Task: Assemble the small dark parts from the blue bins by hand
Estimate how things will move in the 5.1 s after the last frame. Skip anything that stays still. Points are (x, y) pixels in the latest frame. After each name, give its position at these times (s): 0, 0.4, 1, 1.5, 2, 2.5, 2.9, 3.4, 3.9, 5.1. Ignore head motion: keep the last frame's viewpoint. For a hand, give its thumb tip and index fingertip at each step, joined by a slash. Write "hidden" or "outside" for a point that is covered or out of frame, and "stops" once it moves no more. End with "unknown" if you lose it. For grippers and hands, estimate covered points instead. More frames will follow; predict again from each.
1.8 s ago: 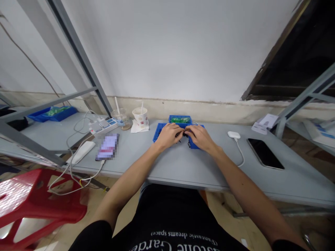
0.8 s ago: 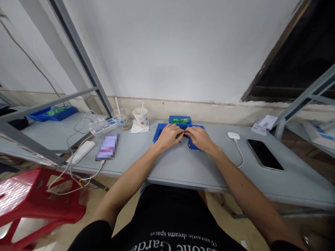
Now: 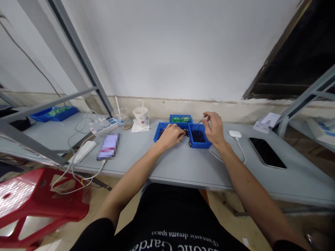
left hand: (183, 135)/(184, 135) (177, 140)/(179, 141) (181, 139)/(181, 141) (185, 132)/(186, 134) (185, 129)/(186, 130) (185, 129)/(183, 131) (183, 128)/(184, 127) (184, 130)/(186, 130) stops
right hand: (204, 120)/(202, 116) (197, 123)/(195, 122) (191, 127)/(189, 128) (189, 132)/(186, 134) (185, 134)/(184, 133) (187, 129)/(185, 131) (188, 128)/(187, 129) (190, 127)/(190, 132) (190, 127)/(187, 128) (188, 129)/(185, 131)

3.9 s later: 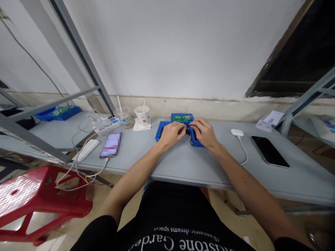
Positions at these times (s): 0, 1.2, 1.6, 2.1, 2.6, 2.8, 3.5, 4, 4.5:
left hand: (185, 128)/(186, 130) (186, 129)/(186, 130) (186, 127)/(186, 128) (182, 134)/(183, 136) (179, 136)/(180, 138) (179, 136)/(180, 139) (182, 132)/(185, 134) (187, 129)/(187, 131) (188, 131)/(187, 132)
right hand: (192, 126)/(188, 127) (190, 128)/(187, 129) (193, 124)/(190, 126) (203, 118)/(200, 119) (194, 123)/(192, 126) (193, 124)/(191, 127) (191, 128)/(187, 129) (190, 128)/(189, 130) (188, 128)/(190, 132)

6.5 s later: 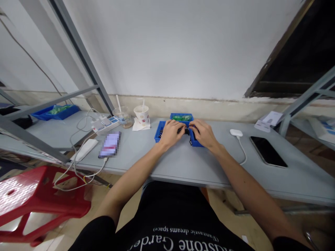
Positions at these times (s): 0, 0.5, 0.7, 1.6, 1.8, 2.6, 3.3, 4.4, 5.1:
left hand: (185, 127)/(187, 128) (185, 128)/(187, 129) (186, 128)/(187, 130) (186, 128)/(187, 130) (186, 128)/(187, 130) (186, 128)/(186, 130) (175, 139)/(180, 140) (175, 123)/(182, 123) (177, 125)/(184, 125)
right hand: (191, 126)/(187, 127) (188, 129)/(187, 127) (189, 128)/(188, 128) (188, 129)/(187, 128) (188, 130)/(187, 126) (192, 125)/(190, 127) (205, 117)/(204, 121) (183, 139)/(178, 139) (182, 140)/(177, 142)

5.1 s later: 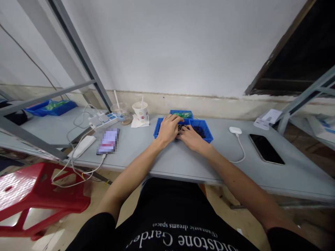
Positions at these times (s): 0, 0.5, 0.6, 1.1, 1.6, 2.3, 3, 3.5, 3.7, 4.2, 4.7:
small dark part: hidden (180, 133) (180, 133) (184, 124) stops
left hand: (176, 122)/(184, 122) (177, 124)/(185, 123) (177, 124)/(185, 123) (181, 124)/(186, 121) (184, 124)/(188, 123) stops
right hand: (182, 137)/(176, 139) (184, 136)/(179, 137) (184, 136)/(179, 137) (187, 126)/(183, 127) (191, 121)/(187, 122) (189, 122)/(189, 126) (187, 124)/(186, 124) stops

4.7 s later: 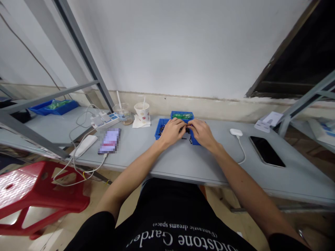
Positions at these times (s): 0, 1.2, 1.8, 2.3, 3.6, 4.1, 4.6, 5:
left hand: (186, 127)/(187, 128) (186, 127)/(187, 129) (188, 127)/(188, 128) (183, 137)/(184, 135) (186, 130)/(186, 129) (186, 128)/(186, 129) (186, 127)/(188, 125) (186, 126)/(187, 125)
right hand: (188, 126)/(186, 126) (188, 127)/(186, 127) (189, 126)/(188, 128) (203, 117)/(199, 116) (188, 127)/(187, 131) (188, 126)/(187, 129) (188, 127)/(187, 129) (188, 127)/(186, 125)

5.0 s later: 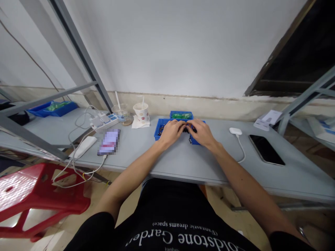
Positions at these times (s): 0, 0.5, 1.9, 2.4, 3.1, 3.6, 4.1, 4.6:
left hand: (185, 126)/(187, 125) (184, 125)/(185, 125) (184, 126)/(185, 127) (184, 127)/(185, 127) (184, 127)/(185, 128) (184, 127)/(185, 128) (186, 128)/(186, 129) (187, 141)/(189, 141)
right hand: (187, 126)/(185, 125) (190, 125)/(188, 124) (187, 126)/(186, 126) (187, 126)/(187, 127) (186, 127)/(186, 127) (187, 127)/(186, 127) (194, 121)/(190, 122) (201, 117)/(197, 114)

